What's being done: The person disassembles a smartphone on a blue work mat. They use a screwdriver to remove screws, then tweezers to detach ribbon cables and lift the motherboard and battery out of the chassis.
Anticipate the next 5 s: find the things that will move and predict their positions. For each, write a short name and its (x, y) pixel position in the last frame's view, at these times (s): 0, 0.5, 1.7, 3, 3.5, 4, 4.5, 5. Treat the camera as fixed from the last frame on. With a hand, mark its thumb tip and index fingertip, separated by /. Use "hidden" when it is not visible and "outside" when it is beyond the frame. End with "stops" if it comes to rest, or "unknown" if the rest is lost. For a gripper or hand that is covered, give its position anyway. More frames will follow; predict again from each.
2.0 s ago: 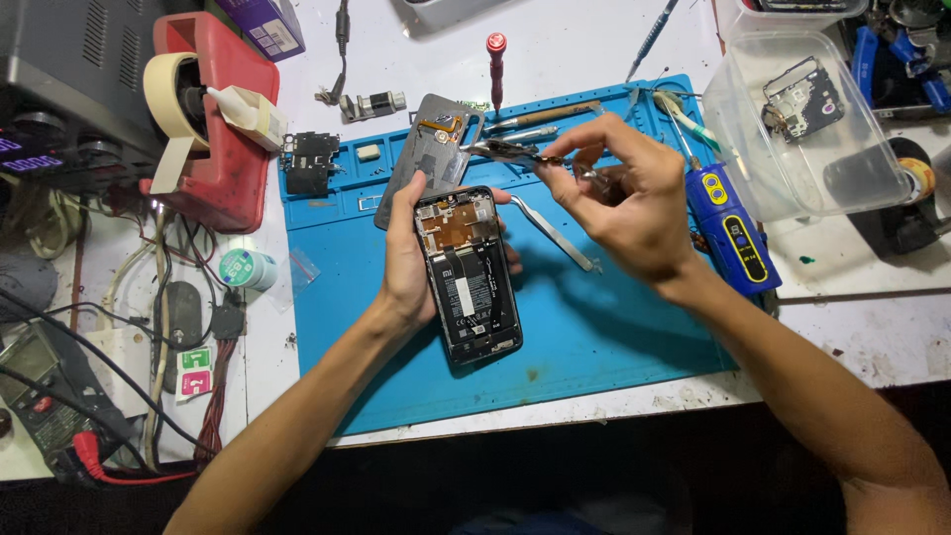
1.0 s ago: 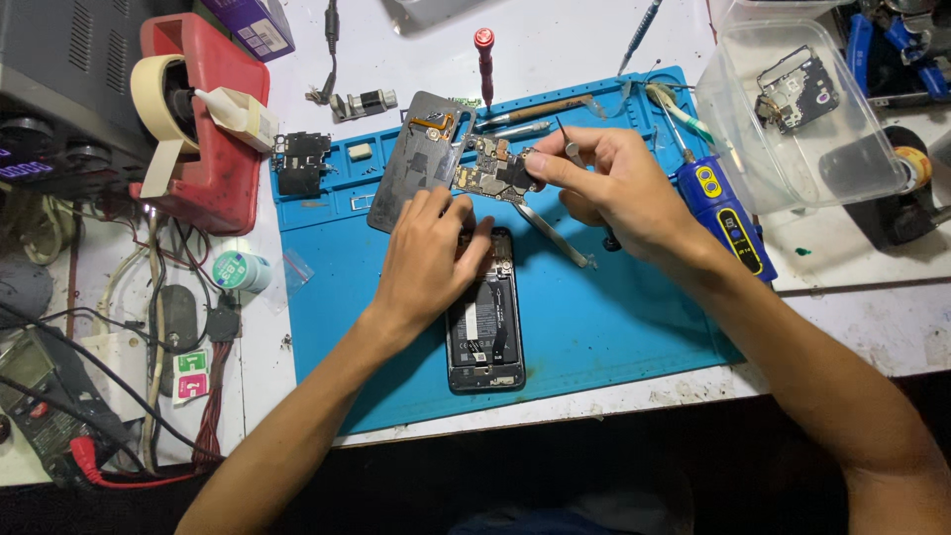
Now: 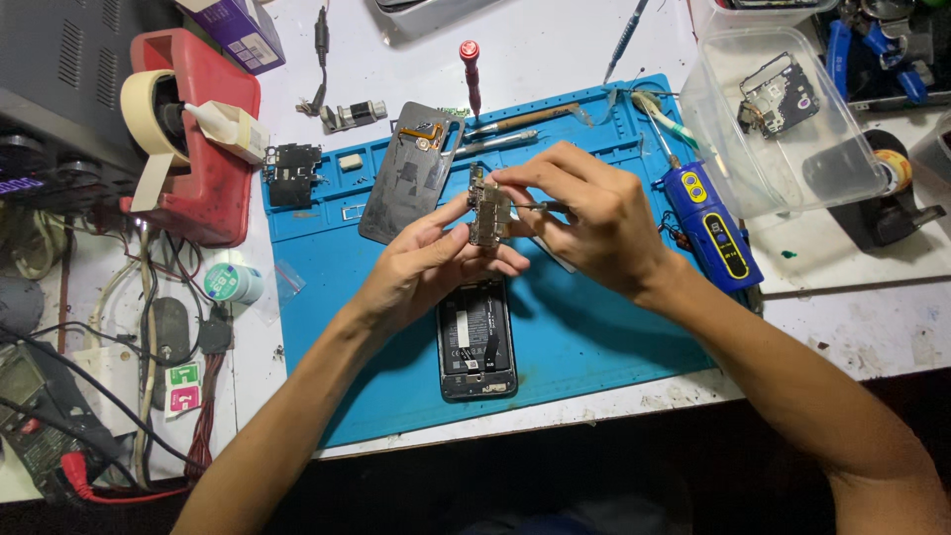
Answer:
phone motherboard: (489, 210) (497, 227) (488, 208) (470, 218) (471, 220) (483, 224) (488, 218) (488, 218)
blue and silver screwdriver: (547, 207) (536, 220) (556, 185) (545, 201) (521, 216) (520, 227) (683, 122) (792, 57)
left hand: (465, 237)/(500, 191) (493, 253)/(501, 189) (468, 241)/(490, 187) (490, 237)/(467, 232) (499, 248)/(479, 236) (492, 248)/(483, 233) (488, 241)/(469, 237) (487, 239)/(467, 234)
right hand: (510, 198)/(495, 188) (504, 220)/(499, 206) (516, 208)/(506, 202) (508, 210)/(502, 208) (499, 222)/(495, 220) (509, 235)/(511, 225) (649, 128)/(649, 124) (742, 57)/(755, 63)

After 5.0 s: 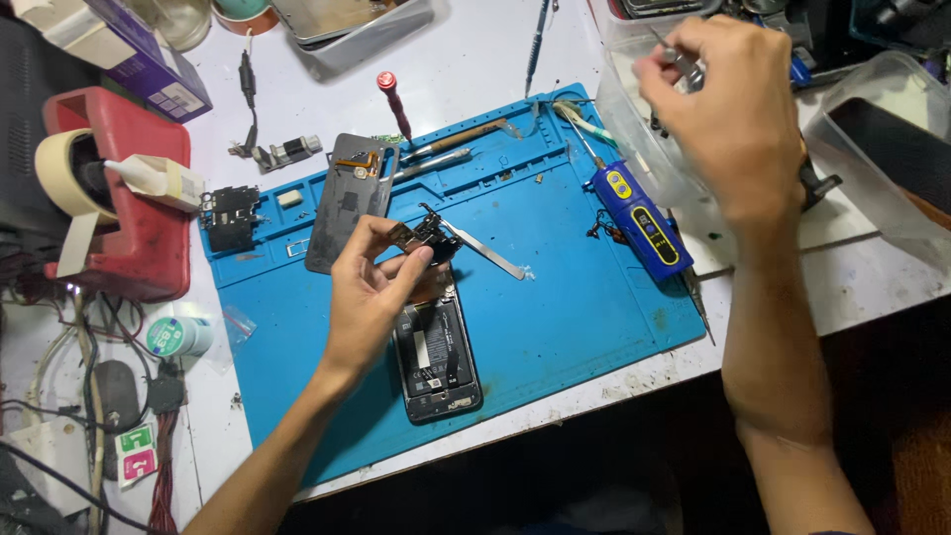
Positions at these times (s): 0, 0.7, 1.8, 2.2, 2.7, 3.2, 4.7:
phone motherboard: (426, 238) (491, 165) (681, 102) (670, 109) stops
blue and silver screwdriver: (679, 62) (551, 160) (738, 39) (534, 155) (547, 128) (483, 83) (470, 83)
left hand: (427, 258)/(408, 256) (439, 260)/(441, 239) (417, 246)/(430, 237) (408, 243)/(424, 237) (406, 247)/(423, 244) (393, 245)/(411, 242) (367, 226)/(414, 260)
right hand: (637, 66)/(650, 71) (507, 187)/(503, 180) (696, 49)/(719, 67) (533, 176)/(523, 127) (505, 136)/(521, 132) (473, 78)/(471, 90) (426, 399)/(395, 266)

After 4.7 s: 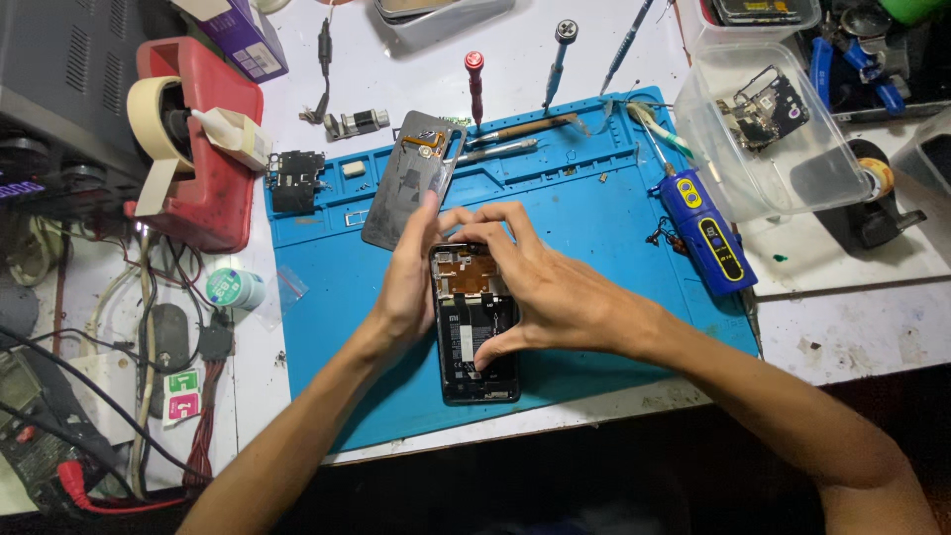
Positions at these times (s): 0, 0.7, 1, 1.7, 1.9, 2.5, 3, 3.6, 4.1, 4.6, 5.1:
open black smartphone chassis: (474, 322) (431, 227) (430, 230) (430, 226) (432, 224) (441, 241) (434, 229) (435, 221) (428, 222) (432, 227) (484, 219)
black phone battery: (471, 336) (433, 245) (432, 246) (431, 241) (435, 242) (443, 263) (438, 247) (445, 242) (441, 241) (438, 248) hidden
left hand: (435, 203)/(475, 242) (363, 192)/(467, 213) (369, 200)/(467, 205) (373, 210)/(471, 203) (370, 210)/(473, 205) (393, 218)/(475, 204) (372, 208)/(466, 200) (375, 211)/(473, 203) (359, 214)/(470, 203) (370, 219)/(475, 205) (501, 263)/(465, 199)
right hand: (473, 381)/(457, 246) (446, 266)/(449, 196) (439, 298)/(433, 242) (441, 314)/(406, 309) (440, 318)/(422, 320) (460, 281)/(464, 258) (453, 298)/(430, 291) (447, 324)/(430, 335) (462, 324)/(434, 338) (488, 252)/(489, 229) (457, 284)/(459, 255)

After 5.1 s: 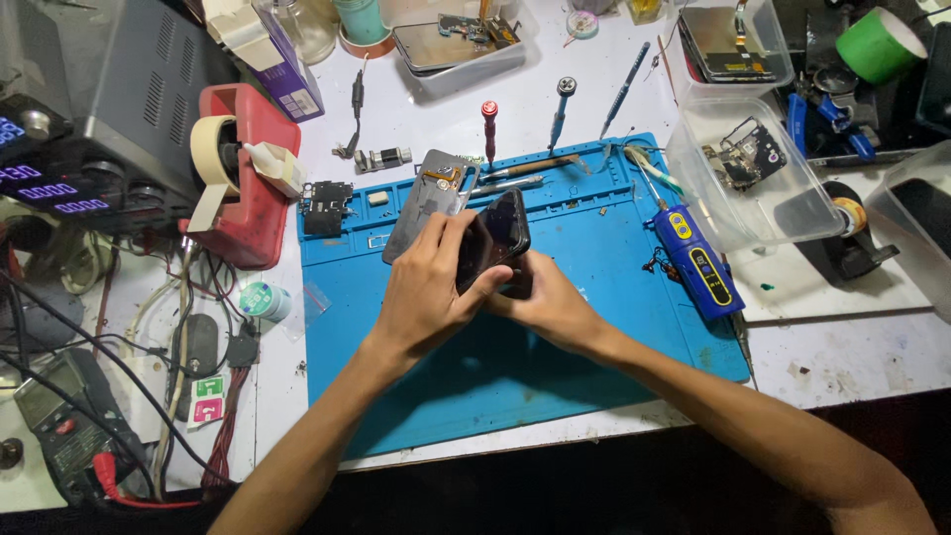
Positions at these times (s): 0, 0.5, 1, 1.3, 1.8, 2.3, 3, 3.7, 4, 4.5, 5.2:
open black smartphone chassis: (495, 245) (486, 231) (486, 230) (478, 228) (487, 234) (436, 239) (465, 256) (459, 252) (457, 250) (443, 246) (428, 243)
black phone battery: hidden hidden hidden hidden hidden (558, 176) (802, 140) (798, 181) (801, 185) stops
left hand: (510, 281)/(479, 226) (497, 266)/(480, 230) (504, 266)/(471, 223) (495, 262)/(469, 223) (498, 265)/(490, 235) (382, 201)/(489, 220) (417, 213)/(516, 240) (408, 212)/(510, 233) (401, 211)/(507, 230) (381, 214)/(492, 218) (413, 211)/(464, 214)
right hand: (470, 299)/(472, 275) (466, 296)/(481, 259) (484, 305)/(486, 270) (491, 289)/(479, 266) (513, 264)/(509, 274) (586, 192)/(595, 192) (848, 114)/(862, 98) (856, 154)/(843, 147) (859, 157)/(848, 149) (592, 170)/(597, 181) (577, 211)/(560, 203)

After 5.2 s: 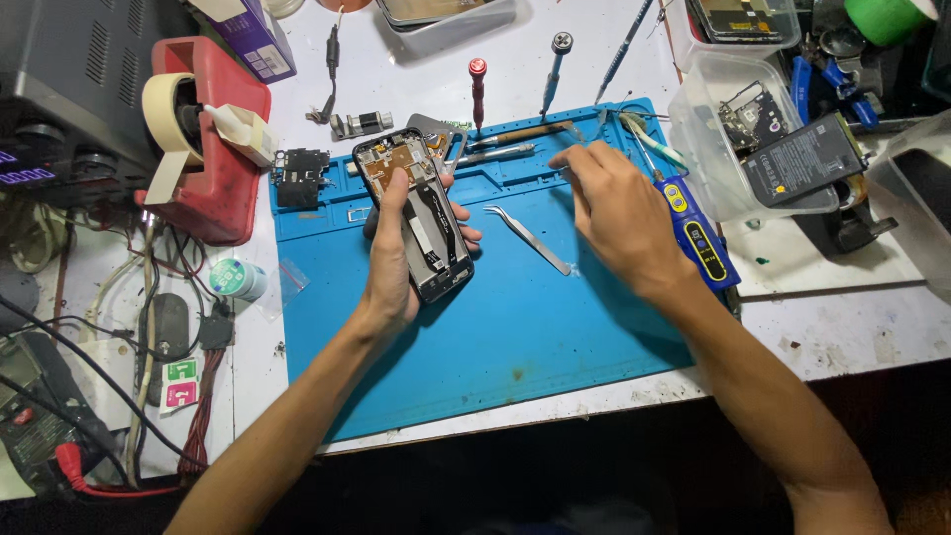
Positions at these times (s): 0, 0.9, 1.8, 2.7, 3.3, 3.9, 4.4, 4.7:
blue and silver screwdriver: (554, 77) (554, 77) (542, 141) (519, 239) (510, 245) (508, 248) (498, 261) (509, 265)
left hand: (398, 181)/(453, 185) (416, 192)/(454, 191) (403, 193)/(445, 186) (357, 186)/(445, 175) (354, 191)/(442, 174) (359, 196)/(442, 174) (364, 203)/(441, 174) (370, 207)/(446, 174)
right hand: (573, 182)/(556, 173) (553, 116)/(574, 76) (537, 156)/(547, 143) (508, 250)/(503, 250) (497, 259)/(495, 257) (499, 260)/(499, 261) (499, 246)/(540, 299) (511, 283)/(504, 256)

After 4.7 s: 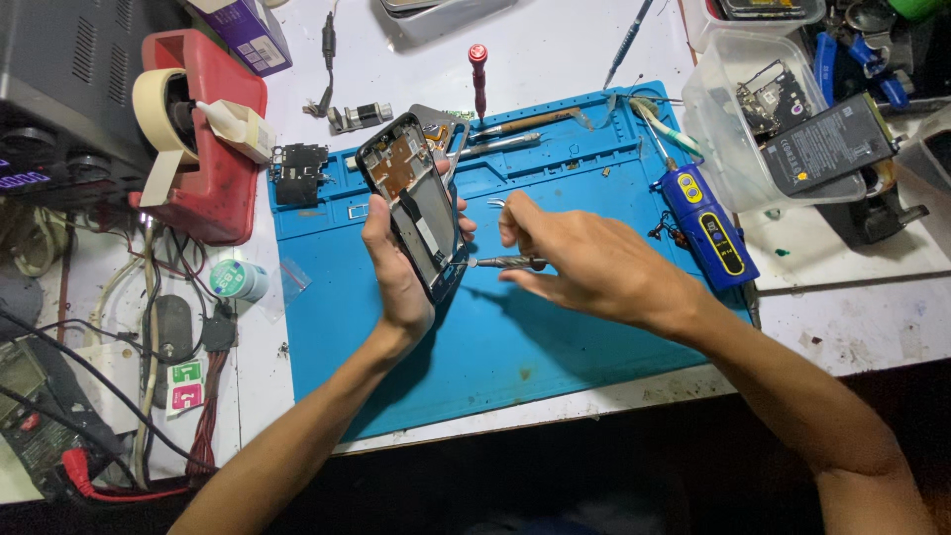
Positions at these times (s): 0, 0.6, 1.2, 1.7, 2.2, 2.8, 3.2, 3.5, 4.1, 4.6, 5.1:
blue and silver screwdriver: (516, 263) (517, 263) (513, 255) (857, 101) (681, 184) (483, 276) (478, 281) (476, 286) (488, 296) stops
left hand: (369, 207)/(448, 169) (366, 202)/(445, 167) (363, 199)/(443, 169) (362, 200)/(445, 168) (368, 188)/(452, 162) (357, 184)/(445, 162) (359, 188)/(444, 163) (360, 195)/(441, 163) stops
right hand: (518, 282)/(511, 254) (511, 281)/(509, 245) (527, 276)/(509, 261) (838, 82)/(807, 109) (820, 42)/(786, 32) (486, 288)/(480, 287) (478, 291)/(485, 299) (483, 280)/(526, 311) (491, 310)/(496, 289) (491, 303)/(514, 295) (486, 310)/(496, 293)

